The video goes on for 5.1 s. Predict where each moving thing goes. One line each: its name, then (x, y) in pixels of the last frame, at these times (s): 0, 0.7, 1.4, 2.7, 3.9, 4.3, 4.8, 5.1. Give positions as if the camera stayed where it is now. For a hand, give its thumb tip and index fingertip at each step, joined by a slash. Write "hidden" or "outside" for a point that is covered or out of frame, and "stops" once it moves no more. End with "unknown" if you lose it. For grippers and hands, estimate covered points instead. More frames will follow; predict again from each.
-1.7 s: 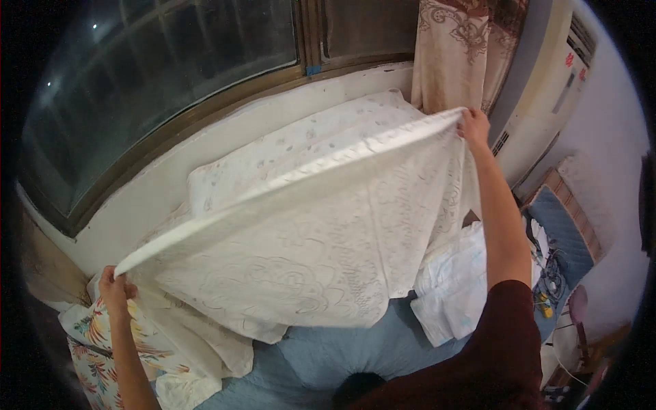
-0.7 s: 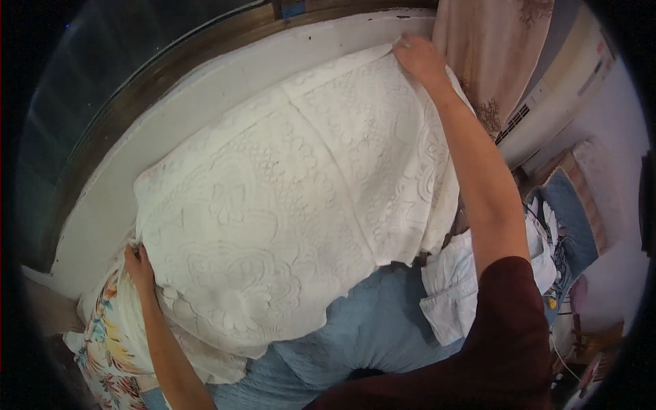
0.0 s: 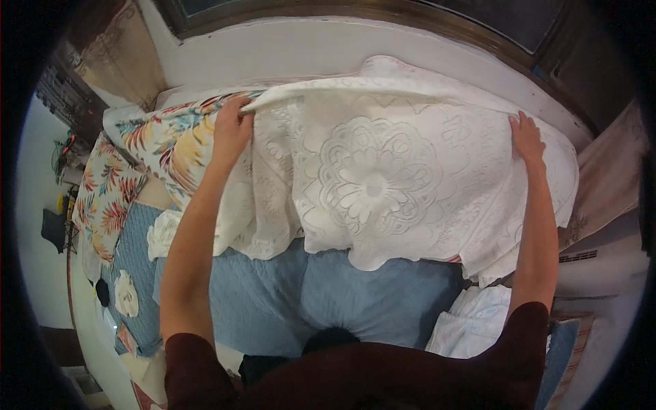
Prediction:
white lace sofa cover: (364, 184) (329, 326) (184, 273) (168, 241) (260, 259) (377, 306) (424, 241) (432, 159)
left hand: (250, 113)/(249, 100) (322, 369)/(350, 329) (126, 286)/(120, 272) unknown
right hand: (511, 119)/(522, 115) (341, 367)/(329, 341) (277, 237)/(270, 198) (347, 221)/(345, 208) (521, 237)/(522, 222) (602, 279)/(604, 273) (581, 246)/(587, 237) (559, 134)/(579, 140)

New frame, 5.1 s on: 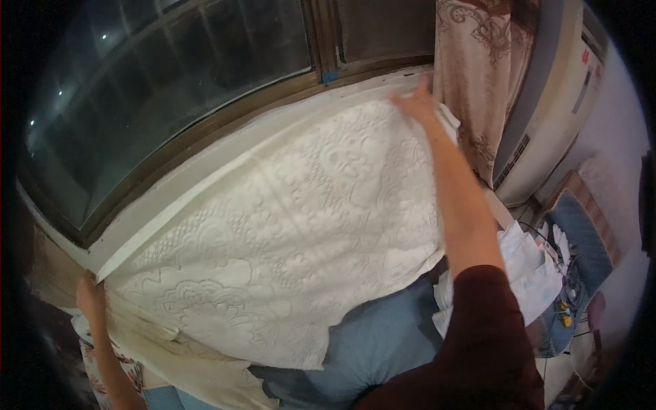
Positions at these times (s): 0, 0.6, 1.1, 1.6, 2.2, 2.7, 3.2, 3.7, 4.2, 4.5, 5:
white lace sofa cover: (282, 241) (305, 221) (312, 229) (304, 237) (248, 293) (198, 383) (195, 384) (146, 400) (123, 375) (131, 365) (141, 355)
left hand: (95, 285)/(91, 278) (128, 263)/(127, 262) (230, 235)/(208, 211) (229, 236)/(204, 213) (145, 353)/(135, 339) (159, 400)/(149, 390) outside (110, 406)/(102, 398) (97, 397)/(98, 397) (106, 396)/(102, 391) (108, 394)/(109, 389)
right hand: (394, 98)/(418, 81) (371, 104)/(397, 92) (396, 98)/(406, 91) (424, 105)/(431, 97) (320, 174)/(313, 151) (177, 383)/(166, 369) (132, 338)/(125, 323) (110, 320)/(109, 310) (102, 299)/(102, 290) (113, 289)/(118, 281) (127, 318)/(119, 295)

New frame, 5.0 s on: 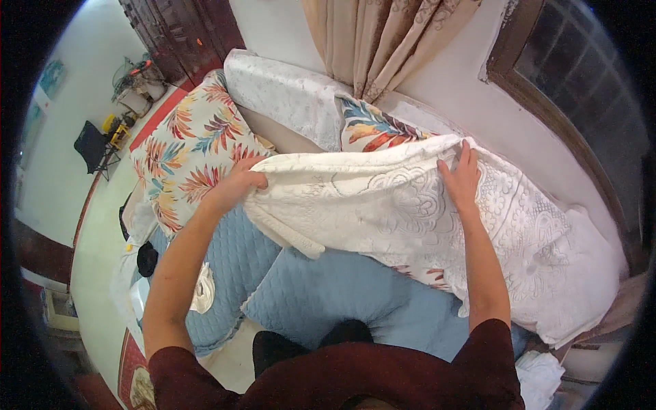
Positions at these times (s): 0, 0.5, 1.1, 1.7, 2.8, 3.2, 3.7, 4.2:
white lace sofa cover: (425, 210) (425, 206) (398, 196) (371, 189) (364, 193) (375, 188) (338, 151) (338, 151)
leaf-print cushion: (195, 149) (195, 149) (195, 149) (195, 149) (195, 146) (235, 186) (242, 206) (250, 194)
left hand: (265, 177)/(273, 171) (219, 169)/(223, 154) (165, 128)/(158, 125) (288, 241)/(290, 228) (256, 166)/(253, 167) (290, 243)/(292, 243) (179, 193)/(174, 200) (166, 202)/(173, 200)
right hand: (442, 162)/(465, 142) (440, 160)/(461, 141) (441, 163)/(461, 143) (438, 152)/(453, 133) (407, 137)/(419, 131) (410, 134)/(418, 122) (320, 193)/(329, 190) (310, 190)/(311, 198)

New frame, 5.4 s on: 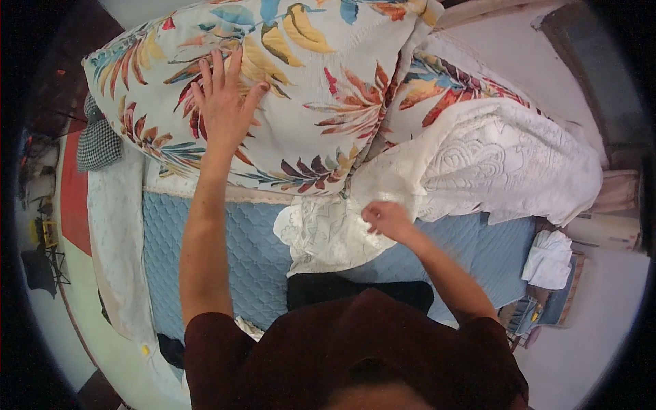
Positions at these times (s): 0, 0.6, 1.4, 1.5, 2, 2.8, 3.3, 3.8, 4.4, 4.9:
white lace sofa cover: (451, 169) (460, 172) (450, 170) (454, 170) (416, 186) (327, 175) (264, 131) (291, 109) (262, 88) (330, 96)
left hand: (265, 86)/(240, 52) (354, 266)/(362, 233) (368, 262)/(364, 236) (370, 264)/(364, 242) (129, 255)/(110, 229) (65, 176)/(66, 166) (69, 159)/(60, 150) (119, 81)/(113, 75) (72, 68)/(72, 69) (138, 32)/(123, 35)
right hand: (367, 215)/(368, 209) (379, 266)/(380, 262) (380, 228)/(382, 221) (390, 222)/(384, 217) (409, 196)/(402, 158) (451, 135)/(447, 111) (507, 39)/(501, 31) (475, 25)/(470, 26) (488, 5)/(488, 2) (332, 36)/(355, 5)

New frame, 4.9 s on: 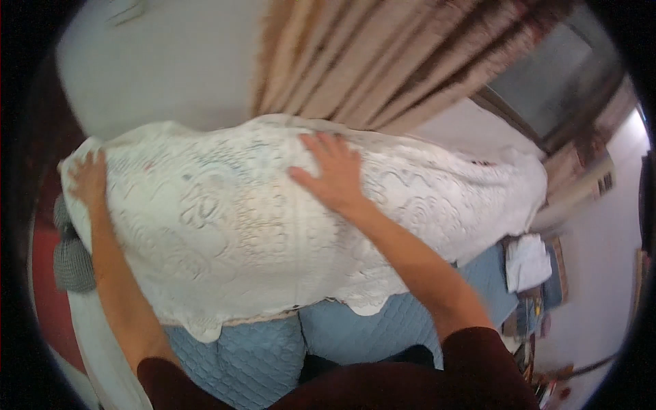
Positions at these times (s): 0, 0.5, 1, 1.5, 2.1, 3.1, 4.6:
white lace sofa cover: (297, 220) (407, 213) (417, 212) (421, 222) (293, 374) stops
left hand: (100, 154)/(85, 152) (305, 176)/(305, 144) (270, 163)/(268, 135) (308, 209)/(303, 180) outside outside outside
right hand: (297, 174)/(310, 138) (363, 197)/(372, 160) (447, 195)/(461, 179) (445, 194)/(459, 176) (403, 202)/(411, 169) (381, 309)/(369, 294) outside

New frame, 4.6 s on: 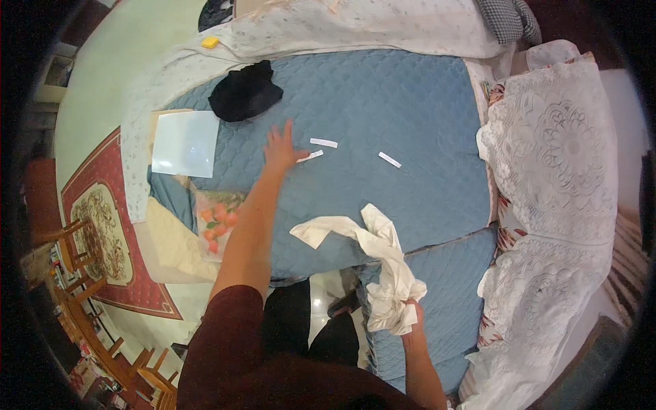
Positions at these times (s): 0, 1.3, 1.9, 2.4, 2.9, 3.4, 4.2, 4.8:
cream garment: (390, 282) (394, 215) (310, 82) stops
small white strips: (321, 148) (263, 293) (236, 338) (175, 270) hidden hidden hidden hidden
blue quilted seat cover: (343, 169) (343, 169) (343, 169) (338, 170) (332, 170) (335, 178) (307, 193) (319, 177)
left hand: (304, 149)/(293, 127) (264, 285)/(264, 283) (243, 321)/(250, 334) (181, 267)/(185, 264) (171, 207)/(166, 195) (159, 249)/(156, 243) (154, 298)/(159, 296) (173, 196)/(168, 190)
right hand: (407, 298)/(399, 289) (399, 218)/(404, 202) (317, 287)/(319, 276) (280, 293)/(284, 288) (248, 270)/(268, 260) (254, 320)/(247, 309) (220, 336)/(219, 328) (179, 212)/(196, 197)

